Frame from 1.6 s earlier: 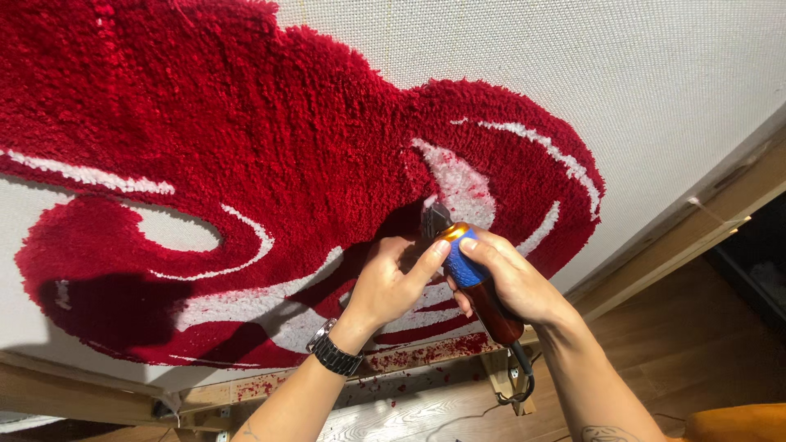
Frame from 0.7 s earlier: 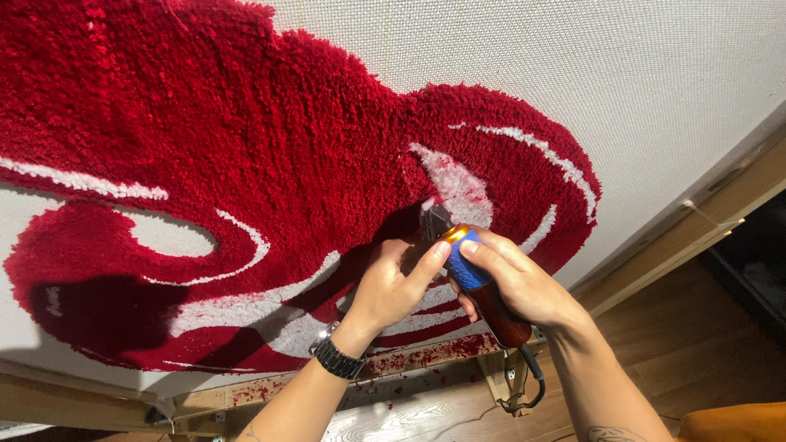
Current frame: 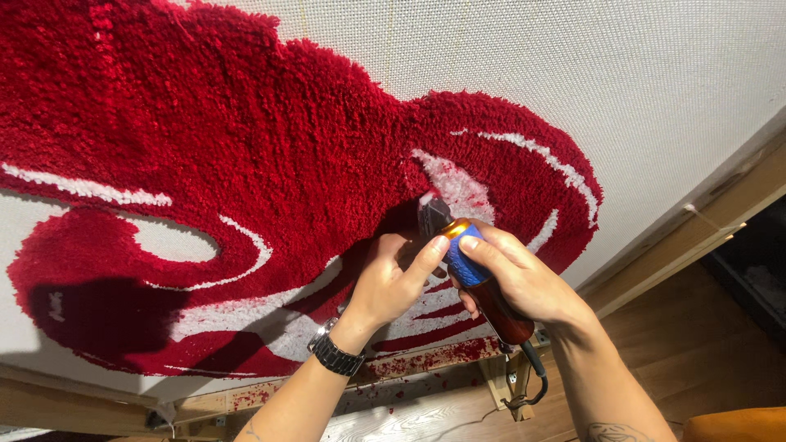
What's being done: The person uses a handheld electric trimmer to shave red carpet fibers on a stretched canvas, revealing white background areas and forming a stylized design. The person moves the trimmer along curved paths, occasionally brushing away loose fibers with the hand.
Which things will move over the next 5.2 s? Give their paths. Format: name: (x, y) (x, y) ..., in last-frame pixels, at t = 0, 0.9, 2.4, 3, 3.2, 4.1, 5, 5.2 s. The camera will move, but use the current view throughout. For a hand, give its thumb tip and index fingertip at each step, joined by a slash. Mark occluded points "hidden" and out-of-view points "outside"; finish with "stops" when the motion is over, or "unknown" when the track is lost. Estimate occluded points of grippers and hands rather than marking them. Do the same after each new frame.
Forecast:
electric trimmer with blue grip: (470, 260) (470, 260) (471, 254) (468, 242) (468, 242) (497, 296) (445, 291) (443, 290)
left hand: (456, 242)/(437, 253) (451, 230)/(432, 249) (464, 227)/(444, 226) (456, 219)/(453, 213) (453, 220)/(453, 212) (383, 254)/(422, 255) (435, 267)/(431, 260) (433, 264)/(432, 260)
right hand: (462, 240)/(439, 253) (463, 244)/(444, 258) (463, 234)/(442, 254) (460, 228)/(436, 234) (458, 229)/(434, 235) (499, 258)/(453, 301) (434, 283)/(442, 266) (432, 280)/(444, 267)

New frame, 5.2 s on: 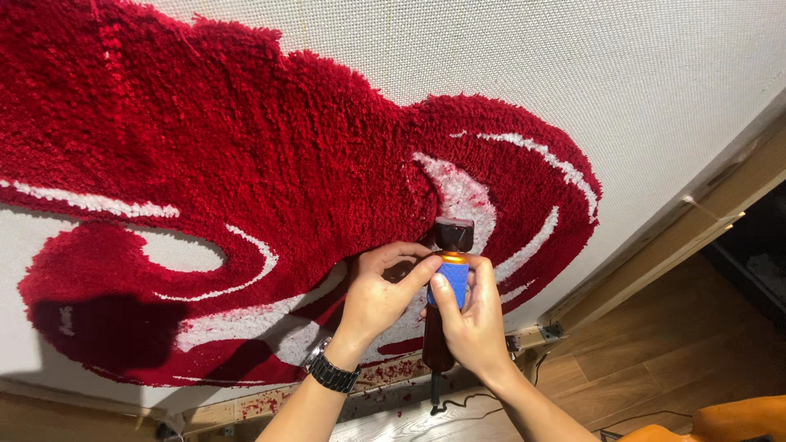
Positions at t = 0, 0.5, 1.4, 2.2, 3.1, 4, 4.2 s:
electric trimmer with blue grip: (448, 287) (448, 278) (454, 270) (457, 264) (456, 263) (454, 255) (454, 253)
left hand: (437, 262)/(436, 259) (435, 254)/(435, 252) (437, 247)/(436, 244) (445, 241)/(438, 232) (442, 242)/(437, 234) (431, 231)/(429, 224) (429, 230)/(429, 226)
right hand: (437, 278)/(448, 265) (436, 269)/(448, 256) (439, 262)/(455, 246) (443, 256)/(460, 234) (440, 260)/(463, 236) (435, 253)/(461, 226) (435, 252)/(461, 224)

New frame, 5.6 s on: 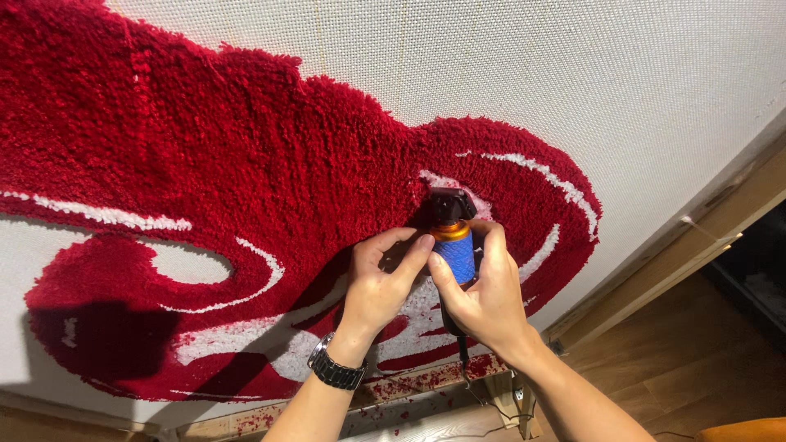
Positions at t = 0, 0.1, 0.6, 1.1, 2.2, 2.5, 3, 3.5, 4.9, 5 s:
electric trimmer with blue grip: (456, 260) (456, 260) (453, 257) (451, 253) (467, 261) (501, 269) (512, 303) (496, 326) (520, 312) (527, 306)
left hand: (425, 240)/(421, 236) (420, 240)/(417, 238) (417, 236)/(418, 241) (420, 233)/(424, 248) (407, 233)/(401, 243) (418, 236)/(418, 238) (431, 261)/(425, 260) (437, 290)/(428, 294) (491, 320)/(497, 290) (507, 314)/(505, 281)
right hand: (434, 262)/(462, 233) (434, 262)/(462, 232) (432, 257)/(459, 228) (428, 255)/(458, 224) (436, 265)/(484, 224) (478, 275)/(508, 243) (501, 303)/(496, 284) (478, 336)/(480, 317) (513, 319)/(499, 290) (529, 306)/(504, 292)

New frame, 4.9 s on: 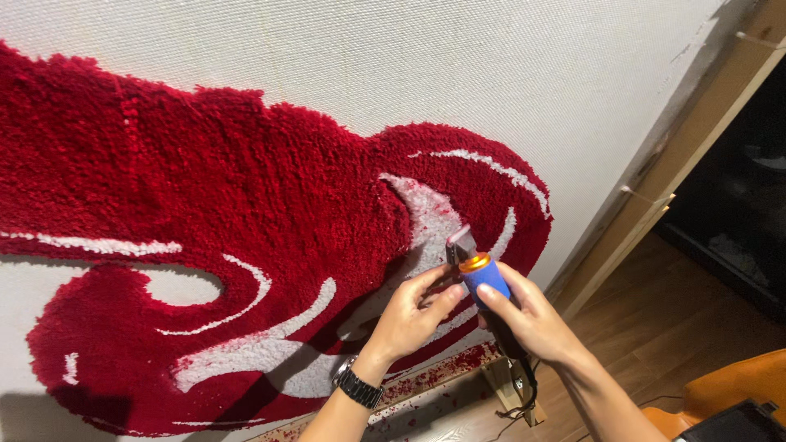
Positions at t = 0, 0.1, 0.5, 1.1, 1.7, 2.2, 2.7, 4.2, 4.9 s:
electric trimmer with blue grip: (486, 284) (491, 276) (499, 255) (499, 248) (498, 244) (486, 259) (485, 255) stops
left hand: (460, 291)/(464, 267) (473, 285)/(471, 260) (486, 262)/(484, 246) (489, 255)/(487, 246) (489, 248)/(485, 247) (478, 252)/(480, 254) (468, 246)/(473, 249) (469, 236)/(467, 240) (466, 244)/(467, 244)
right hand: (481, 290)/(468, 269) (492, 275)/(470, 268) (496, 247)/(476, 261) (497, 239)/(479, 256) (495, 235)/(483, 255) (490, 260)/(466, 260) (489, 254)/(463, 253) (489, 243)/(464, 249) (486, 259)/(465, 242)

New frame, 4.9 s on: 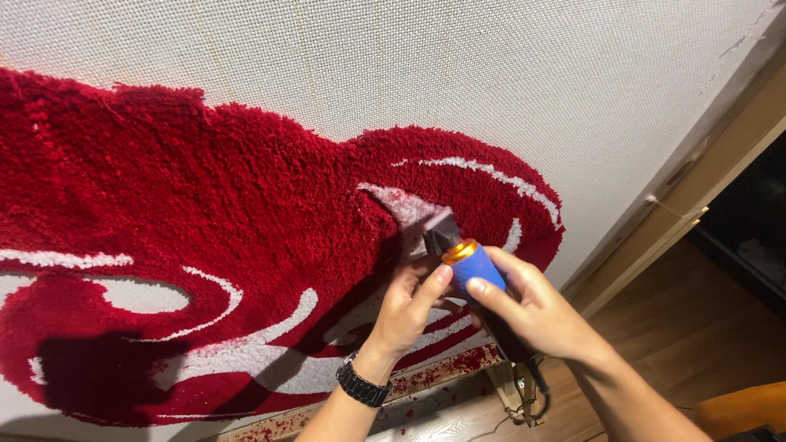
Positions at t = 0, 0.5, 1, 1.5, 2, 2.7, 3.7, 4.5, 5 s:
left hand: (453, 266)/(458, 261) (472, 285)/(469, 272) (469, 280)/(470, 268) (461, 276)/(452, 264) (463, 275)/(463, 263) (456, 275)/(440, 262) (455, 267)/(455, 257) (452, 268)/(441, 254) (452, 264)/(459, 252)
right hand: (474, 286)/(453, 262) (473, 293)/(480, 256) (466, 291)/(480, 254) (462, 288)/(481, 250) (462, 290)/(484, 252) (459, 287)/(481, 250) (454, 281)/(476, 242) stops

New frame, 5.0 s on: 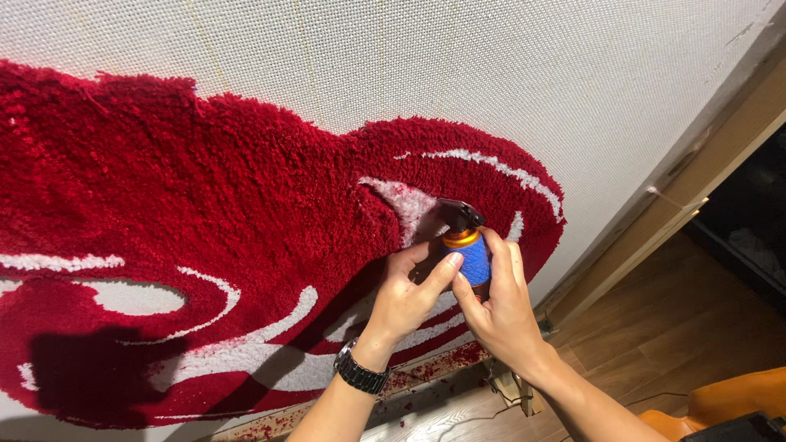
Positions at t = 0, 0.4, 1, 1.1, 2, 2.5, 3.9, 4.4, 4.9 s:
left hand: (456, 258)/(462, 246) (457, 257)/(464, 244) (460, 258)/(467, 244) (460, 256)/(467, 244) (454, 246)/(453, 251) (452, 242)/(452, 256) (458, 259)/(459, 248) (453, 257)/(446, 250) (450, 255)/(445, 247)
right hand: (455, 274)/(479, 231) (455, 274)/(477, 230) (459, 274)/(480, 231) (457, 273)/(479, 229) (451, 268)/(473, 219) (449, 264)/(472, 216) (459, 271)/(478, 226) (455, 269)/(474, 223) (454, 267)/(472, 220)

